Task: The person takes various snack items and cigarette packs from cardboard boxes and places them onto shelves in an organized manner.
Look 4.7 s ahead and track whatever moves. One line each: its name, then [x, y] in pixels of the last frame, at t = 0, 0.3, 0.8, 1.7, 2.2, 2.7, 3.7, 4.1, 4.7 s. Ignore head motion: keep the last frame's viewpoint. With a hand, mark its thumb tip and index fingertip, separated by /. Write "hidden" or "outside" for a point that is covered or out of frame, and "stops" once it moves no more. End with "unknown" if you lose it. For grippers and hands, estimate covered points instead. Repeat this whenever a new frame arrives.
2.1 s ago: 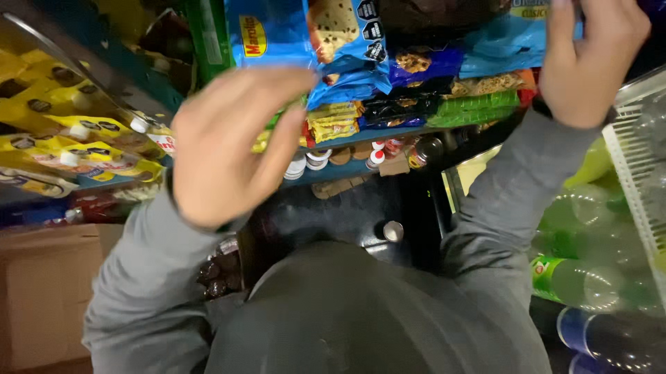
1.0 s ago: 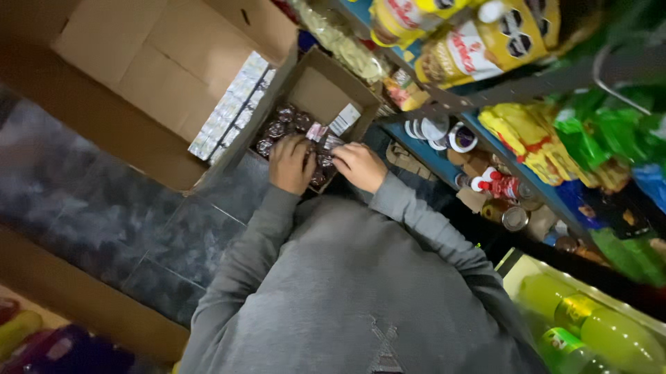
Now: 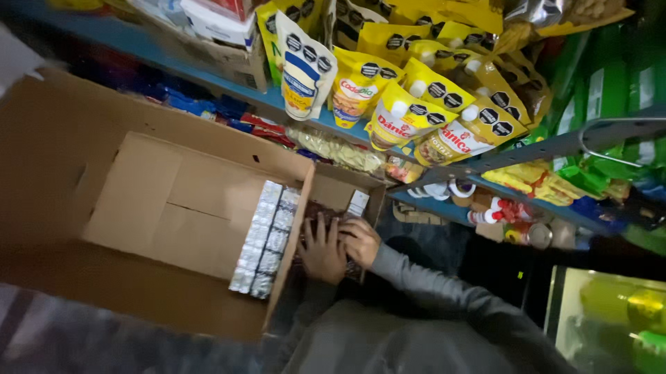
left hand: [341, 239]/[334, 217] [337, 231]/[332, 213] [334, 237]/[329, 212] outside outside outside [366, 260]/[352, 256] [337, 235]/[327, 234] [347, 262]/[341, 260]
right hand: [341, 246]/[332, 235] [338, 239]/[332, 231] [362, 257]/[351, 246] outside unknown

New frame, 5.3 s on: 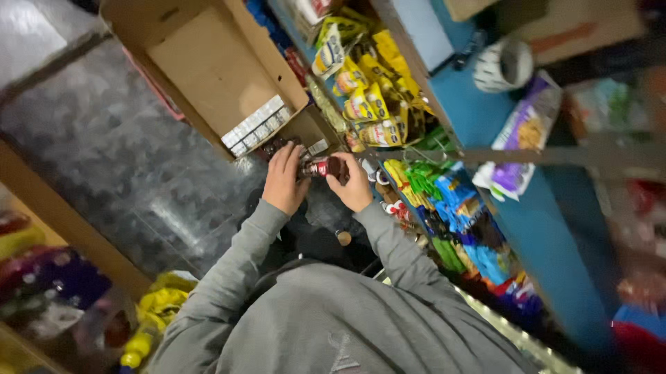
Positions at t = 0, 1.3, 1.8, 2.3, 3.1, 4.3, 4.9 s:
brown Nescafé coffee jar: [325, 167] [568, 213] [581, 184] [586, 169] [573, 185] stops
left hand: [308, 178]/[301, 147] [537, 217]/[558, 198] [558, 188]/[574, 165] [559, 173]/[574, 147] [493, 254]/[517, 236] [297, 200]/[294, 193] [298, 175]/[293, 170]
right hand: [328, 174]/[335, 155] [560, 225]/[598, 224] [575, 195]/[597, 192] [584, 183]/[598, 180] [495, 237]/[505, 225] [300, 192]/[299, 190] [297, 168]/[299, 161]

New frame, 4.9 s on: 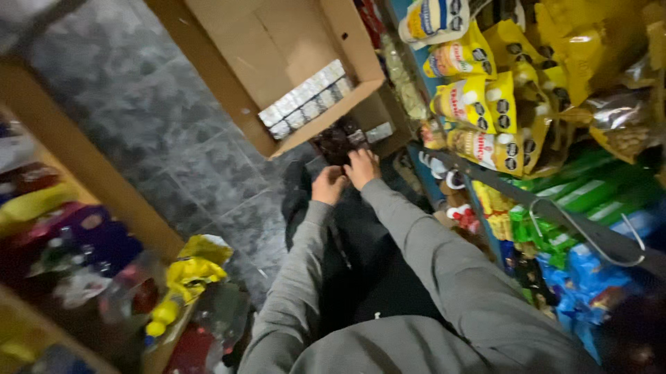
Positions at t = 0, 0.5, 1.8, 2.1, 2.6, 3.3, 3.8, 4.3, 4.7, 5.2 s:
brown Nescafé coffee jar: hidden hidden [381, 211] [478, 292] outside outside outside outside outside outside
strip of clear plastic wrap: [337, 238] [336, 240] [348, 277] [384, 333] hidden hidden hidden hidden hidden hidden
left hand: [345, 176]/[339, 166] [338, 171]/[333, 168] [355, 191]/[361, 177] [430, 263]/[446, 263] [577, 369]/outside outside/[625, 373] outside outside outside outside
right hand: [344, 165]/[349, 154] [330, 137]/[337, 123] [406, 248]/[414, 223] [523, 357]/[542, 305] outside outside outside outside outside outside

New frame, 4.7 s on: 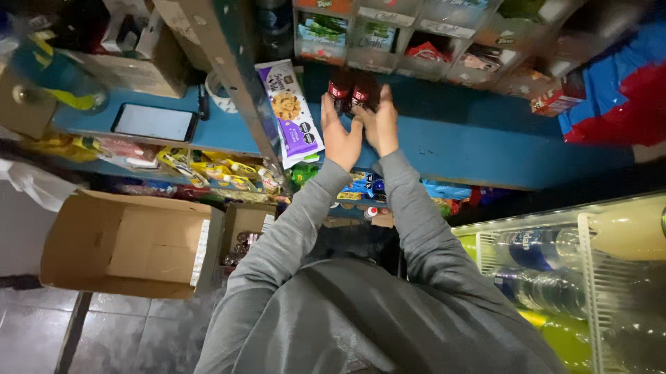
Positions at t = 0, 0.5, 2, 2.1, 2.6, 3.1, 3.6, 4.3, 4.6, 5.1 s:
brown Nescafé coffee jar: [339, 90] [332, 106] stops
brown Nescafé coffee jar: [363, 95] [353, 108] stops
brown Nescafé coffee jar: hidden hidden hidden hidden hidden [235, 255] [238, 252] [280, 224] [341, 212] [378, 158]
left hand: [357, 116]/[327, 91] [356, 153]/[341, 122] [229, 277]/[227, 276] [231, 273]/[230, 272] [244, 269]/[243, 268] [241, 277]/[240, 276] [218, 268]/[225, 261] [262, 235]/[271, 229] [313, 221]/[322, 212] [370, 175]/[367, 156]
right hand: [347, 103]/[377, 80] [354, 119]/[376, 96] [243, 258]/[240, 253] [239, 259]/[237, 255] [236, 263]/[239, 257] [234, 262]/[228, 255] [238, 250]/[223, 241] [277, 233]/[282, 201] [338, 224]/[354, 199] [372, 171]/[386, 151]

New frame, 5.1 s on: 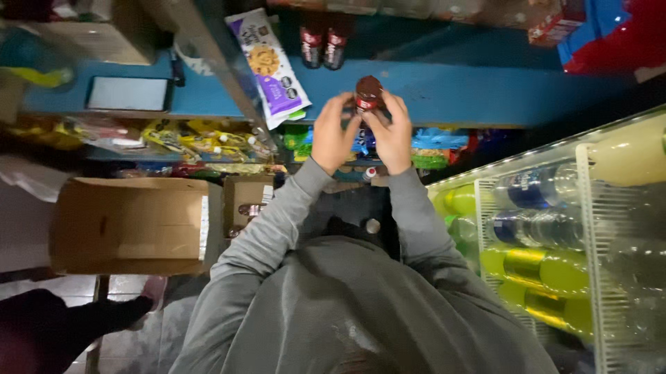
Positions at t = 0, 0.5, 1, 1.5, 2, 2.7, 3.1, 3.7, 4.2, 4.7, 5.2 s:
brown Nescafé coffee jar: [367, 97] [365, 60] [357, 47] [360, 55] stops
brown Nescafé coffee jar: hidden hidden hidden hidden hidden hidden [235, 213] [250, 216] [238, 225] [240, 227] [279, 194]
left hand: [359, 116]/[354, 95] [357, 79]/[354, 61] [353, 90]/[356, 78] [331, 128]/[335, 120] [269, 189]/[265, 180] [232, 234]/[230, 231] [242, 228]/[241, 229] [247, 222]/[247, 222] [241, 227]/[234, 227] [252, 222]/[233, 214] [299, 202]/[277, 185]
right hand: [361, 112]/[375, 87] [364, 74]/[375, 50] [360, 53]/[373, 29] [361, 72]/[368, 50] [241, 188]/[239, 184] [233, 209]/[230, 207] [241, 217]/[239, 205] [245, 220]/[246, 216] [241, 219]/[236, 217] [240, 224]/[233, 221] [278, 199]/[272, 176]

